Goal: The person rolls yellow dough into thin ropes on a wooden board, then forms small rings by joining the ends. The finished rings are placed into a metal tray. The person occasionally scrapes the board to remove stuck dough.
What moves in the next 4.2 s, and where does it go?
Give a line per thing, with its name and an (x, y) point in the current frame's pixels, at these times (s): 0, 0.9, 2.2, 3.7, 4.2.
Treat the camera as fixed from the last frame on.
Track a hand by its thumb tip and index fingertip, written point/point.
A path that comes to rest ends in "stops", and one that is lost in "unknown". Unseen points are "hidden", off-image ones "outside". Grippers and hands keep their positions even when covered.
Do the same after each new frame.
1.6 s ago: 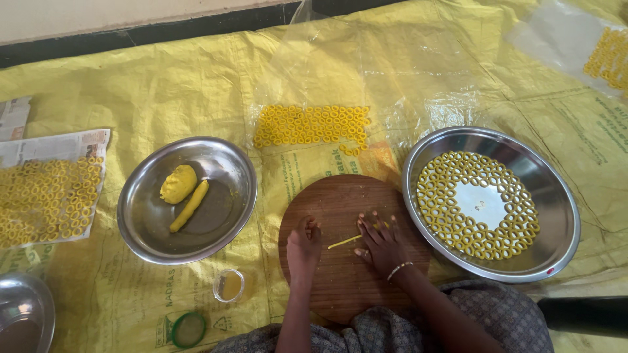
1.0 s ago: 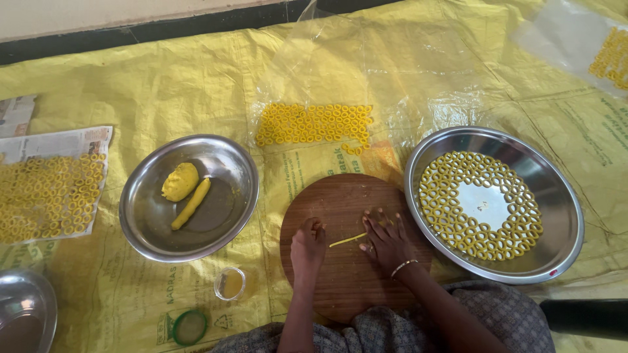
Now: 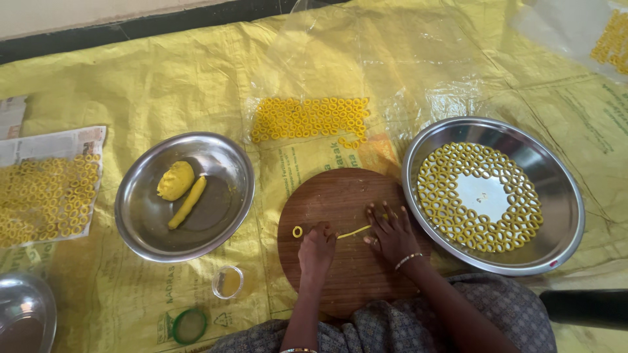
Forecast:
yellow dough rope with thick end: (355, 231) (360, 241) (363, 232) (383, 222) (389, 223)
left hand: (335, 234)/(327, 225) (333, 237)/(325, 228) (343, 242)/(339, 229) (350, 236)/(349, 237) (350, 236)/(350, 236)
right hand: (366, 240)/(370, 210) (378, 258)/(383, 228) (380, 233)/(383, 205) (363, 244)/(357, 240) (359, 245)/(358, 240)

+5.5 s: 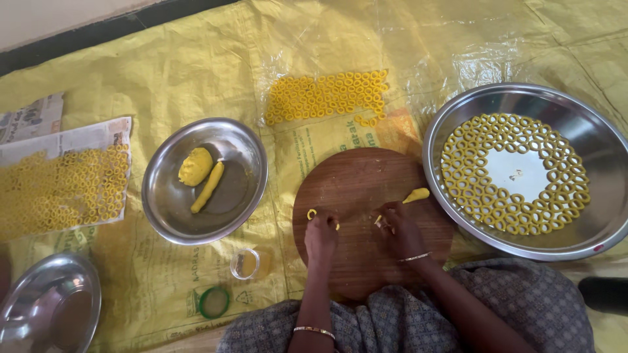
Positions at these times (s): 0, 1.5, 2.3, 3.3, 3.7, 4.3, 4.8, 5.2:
small yellow dough ring: hidden hidden hidden hidden hidden (395, 212) (395, 205) (380, 211)
left hand: (334, 221)/(334, 218) (380, 207)/(378, 205) (394, 202)/(390, 206) (392, 203)/(394, 202) (390, 204)/(394, 203) (396, 208)/(395, 206) (395, 207)/(391, 205) (386, 210)/(384, 199)
right hand: (381, 225)/(377, 211) (397, 222)/(398, 212) (402, 216)/(398, 213) (404, 208)/(403, 204) (401, 208)/(402, 202) (403, 209)/(403, 201) (404, 209)/(401, 197) (399, 211)/(400, 203)

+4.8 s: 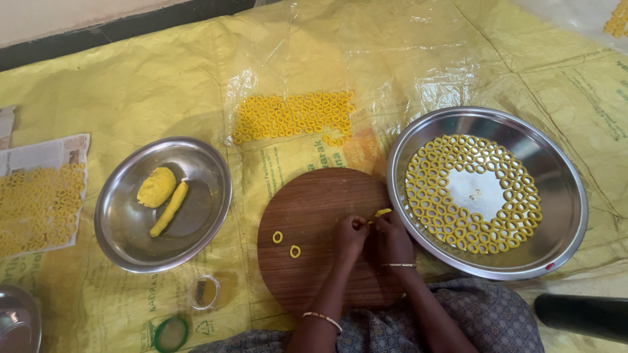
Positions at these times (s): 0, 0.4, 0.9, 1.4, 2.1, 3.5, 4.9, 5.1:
large steel tray of dough rings: (487, 193) (487, 193) (487, 193) (487, 193) (487, 193) (490, 183) (500, 188) (497, 184)
small yellow dough ring: (367, 225) (352, 231) (333, 238) (342, 235) (350, 233) (351, 232) (357, 227) (361, 227)
left hand: (368, 225)/(364, 223) (358, 230)/(356, 218) (330, 234)/(330, 230) (341, 230)/(344, 226) (344, 226)/(348, 225) (350, 226)/(350, 220) (351, 222)/(352, 217) (354, 225)/(356, 220)
right hand: (375, 229)/(372, 217) (371, 232)/(371, 223) (352, 236)/(351, 228) (356, 237)/(352, 229) (356, 229)/(353, 226) (416, 218)/(418, 214) (416, 218)/(420, 217) (377, 227)/(375, 220)

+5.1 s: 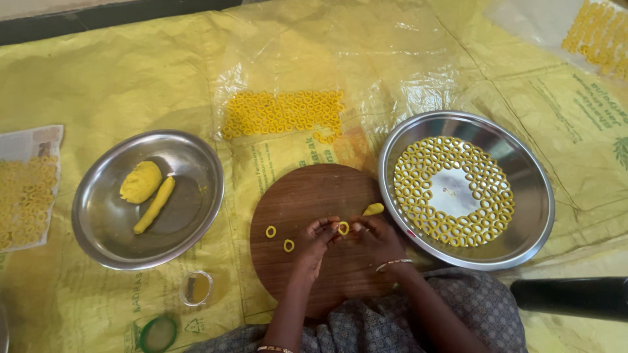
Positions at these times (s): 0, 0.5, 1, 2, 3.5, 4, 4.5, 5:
small yellow dough ring: (342, 227) (347, 232) (463, 192) (470, 200) (475, 203) (475, 203) hidden hidden
left hand: (335, 225)/(337, 220) (343, 235)/(341, 226) (346, 229)/(343, 221) (339, 228)/(336, 223) (335, 230)/(333, 225) (337, 229)/(335, 224) (290, 230)/(290, 228) (291, 239)/(291, 232)
right hand: (358, 227)/(355, 220) (350, 236)/(353, 227) (464, 193)/(468, 191) (471, 199)/(477, 194) (484, 205)/(476, 203) (484, 209)/(479, 206) (392, 205)/(386, 198) (355, 233)/(348, 223)

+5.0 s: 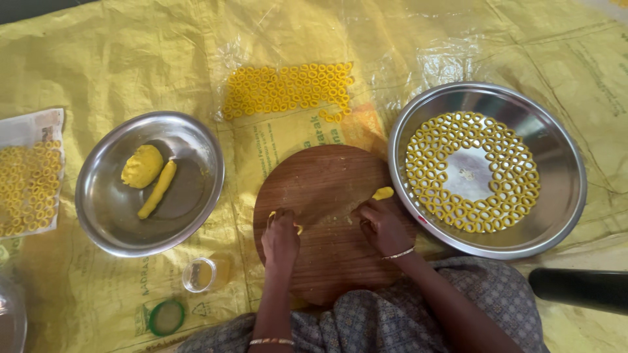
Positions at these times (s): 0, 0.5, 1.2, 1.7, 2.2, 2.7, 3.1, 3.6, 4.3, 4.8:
small yellow dough ring: (298, 229) (347, 217) (511, 179) (483, 192) (484, 193) (484, 192) (482, 192) (484, 192) hidden hidden
left hand: (294, 227)/(294, 220) (341, 221)/(335, 214) (340, 211)/(338, 201) (339, 210)/(338, 204) (338, 211)/(337, 203) (334, 209)/(335, 203) (335, 208)/(338, 201) (335, 207)/(336, 202) (275, 204)/(273, 203) (272, 218)/(271, 215)
right hand: (363, 223)/(355, 212) (353, 215)/(344, 210) (498, 179)/(502, 175) (485, 193)/(488, 189) (492, 191)/(492, 188) (490, 196)/(484, 192) (489, 195)/(483, 190) (493, 200)/(485, 193) (436, 187)/(428, 177) (380, 217)/(370, 206)

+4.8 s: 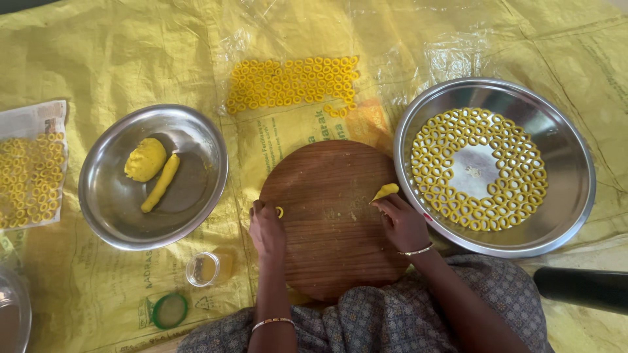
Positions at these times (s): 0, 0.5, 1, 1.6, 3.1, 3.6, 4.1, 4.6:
small yellow dough ring: (279, 212) (327, 198) (356, 209) (359, 208) hidden hidden hidden hidden
left hand: (273, 213)/(273, 210) (317, 201)/(318, 198) (348, 211)/(351, 204) (350, 208)/(350, 198) (350, 204)/(348, 196) (347, 203)/(347, 197) (346, 201)/(345, 195) (337, 207)/(337, 202)
right hand: (383, 214)/(373, 203) (368, 210)/(361, 199) (360, 207)/(353, 204) (359, 208)/(354, 206) (493, 191)/(488, 188) (487, 197)/(480, 192) (496, 192)/(486, 188) (413, 197)/(407, 184)

